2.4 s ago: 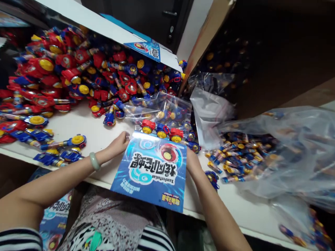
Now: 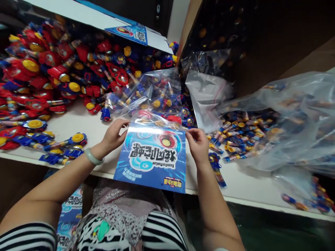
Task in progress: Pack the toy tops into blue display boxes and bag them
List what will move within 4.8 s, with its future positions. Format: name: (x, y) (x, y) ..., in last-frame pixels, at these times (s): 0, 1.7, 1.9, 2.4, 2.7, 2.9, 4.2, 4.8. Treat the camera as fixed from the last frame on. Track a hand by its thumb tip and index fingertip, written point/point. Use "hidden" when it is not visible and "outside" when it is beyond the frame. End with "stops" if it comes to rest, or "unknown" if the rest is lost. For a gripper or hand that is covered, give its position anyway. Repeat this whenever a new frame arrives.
filled blue display box: (153, 155) (153, 155) (153, 155) (153, 155) (153, 155) (153, 155) (149, 150) (143, 153)
clear plastic bag: (154, 101) (160, 100) (158, 100) (155, 113) (153, 126) (152, 134) (150, 144) (144, 162)
left hand: (129, 129)/(132, 123) (138, 109)/(140, 112) (132, 112)/(134, 115) (120, 141)/(123, 142) (112, 163)/(116, 165) (109, 173)/(113, 174) (117, 159)/(120, 159) (99, 188)/(103, 190)
right hand: (186, 131)/(187, 131) (184, 112)/(185, 116) (188, 120)/(189, 123) (186, 163)/(183, 164) (186, 188)/(183, 190) (186, 197)/(183, 198) (179, 181)/(173, 178) (176, 202)/(170, 200)

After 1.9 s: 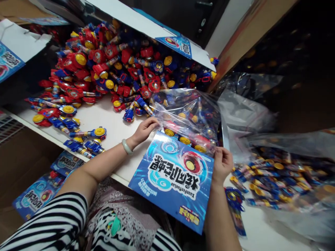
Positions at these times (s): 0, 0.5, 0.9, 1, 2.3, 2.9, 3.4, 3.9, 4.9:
filled blue display box: (175, 176) (175, 176) (175, 176) (175, 176) (166, 168) (161, 171) (162, 168) (159, 184) (159, 184)
clear plastic bag: (187, 117) (183, 131) (177, 144) (174, 153) (167, 160) (157, 178) (157, 177) (159, 184) (120, 211)
left hand: (157, 123)/(157, 125) (140, 150)/(142, 152) (127, 172)/(131, 176) (122, 182)/(127, 186) (130, 167)/(133, 167) (107, 192)/(109, 194) (121, 185)/(121, 183) (105, 186)/(107, 180) (87, 196)/(95, 189)
right hand: (218, 148)/(216, 149) (208, 199)/(203, 198) (203, 229)/(198, 230) (200, 240)/(197, 241) (191, 213)/(184, 206) (184, 238)/(176, 232) (175, 219)/(171, 215) (193, 244)/(194, 231) (95, 245)/(95, 231)

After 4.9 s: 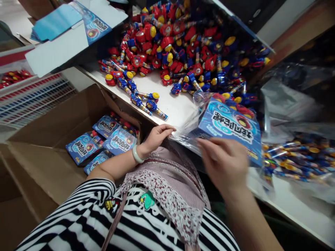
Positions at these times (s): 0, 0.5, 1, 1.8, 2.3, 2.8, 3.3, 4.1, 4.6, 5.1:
filled blue display box: (230, 129) (230, 129) (230, 129) (230, 129) (230, 129) (217, 124) (218, 127) (221, 128) (224, 129) (82, 114)
clear plastic bag: (222, 129) (222, 138) (215, 141) (215, 144) (210, 133) (209, 124) (214, 127) (218, 128) (222, 127) (82, 110)
left hand: (174, 130)/(174, 130) (169, 128)/(168, 130) (170, 128)/(168, 126) (175, 142)/(179, 137) (168, 133)/(169, 131) unknown

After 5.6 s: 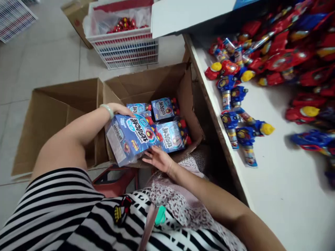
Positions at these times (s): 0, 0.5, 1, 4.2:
filled blue display box: (133, 136) (136, 140) (166, 132) hidden
clear plastic bag: (132, 137) (136, 140) (166, 132) hidden
left hand: (138, 119)/(135, 121) (137, 132)/(136, 128) (209, 121)/(200, 116) unknown
right hand: (151, 146)/(153, 148) (148, 160)/(148, 155) outside outside

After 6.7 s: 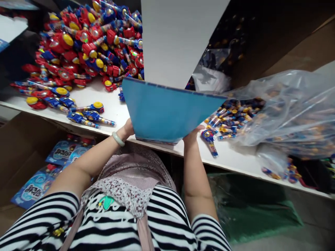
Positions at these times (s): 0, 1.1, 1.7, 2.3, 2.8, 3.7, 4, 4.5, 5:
blue display box with white lid: (167, 105) (165, 111) (164, 119) stops
red toy top launcher: hidden hidden hidden (136, 70) (138, 63) (171, 95) (167, 96) (162, 94) (162, 98)
red toy top launcher: hidden hidden hidden hidden hidden (117, 73) (129, 83) (136, 90) (156, 98)
left hand: (140, 111)/(142, 115) (145, 113)/(145, 105) (155, 122)/(155, 121) (132, 59)/(139, 51) (133, 83)/(137, 79) (111, 64)/(120, 70) (124, 74)/(133, 80) (127, 73)/(141, 85) (150, 85)/(154, 95)
right hand: (175, 121)/(173, 114) (177, 101)/(177, 101) (173, 109)/(171, 108) (138, 61)/(137, 61) (132, 66)/(136, 57) (166, 96)/(173, 85) (163, 96)/(166, 86) (158, 98)/(157, 87) (150, 101)/(154, 83)

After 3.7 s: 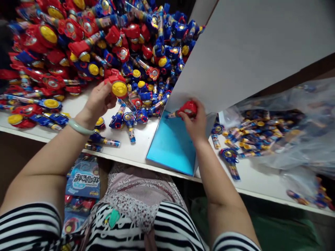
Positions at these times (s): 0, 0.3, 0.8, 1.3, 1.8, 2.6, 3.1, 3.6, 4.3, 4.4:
red toy top launcher: (187, 109) (181, 110) (176, 107) (175, 111) stops
red toy top launcher: (118, 86) (135, 100) (144, 108) (172, 122) (181, 120) (172, 123) stops
red toy top launcher: hidden hidden hidden (132, 102) (132, 102) (169, 126) (177, 141) (169, 142) stops
red toy top launcher: hidden (106, 91) (106, 91) (106, 91) (106, 91) (106, 91) (111, 96) (121, 122) (176, 161) (177, 160)
blue toy top launcher: (117, 119) (117, 119) (117, 119) (117, 119) (117, 119) (117, 119) (117, 119) (116, 119) (113, 118) (109, 117)
left hand: (109, 77)/(121, 80) (127, 92)/(140, 95) (132, 89)/(150, 101) (164, 104)/(167, 115) (128, 105)/(126, 103) (156, 131)/(158, 122) (122, 100)/(108, 88) (130, 131)/(125, 108) (120, 125)/(119, 115) (114, 116)/(115, 112)
right hand: (183, 112)/(191, 97) (177, 112)/(181, 98) (171, 114)/(170, 99) (167, 133)/(173, 108) (172, 122)/(185, 111) (165, 137)/(182, 113) (168, 147)/(178, 132) (151, 156)/(155, 129) (168, 169)/(183, 163) (170, 168)/(187, 162)

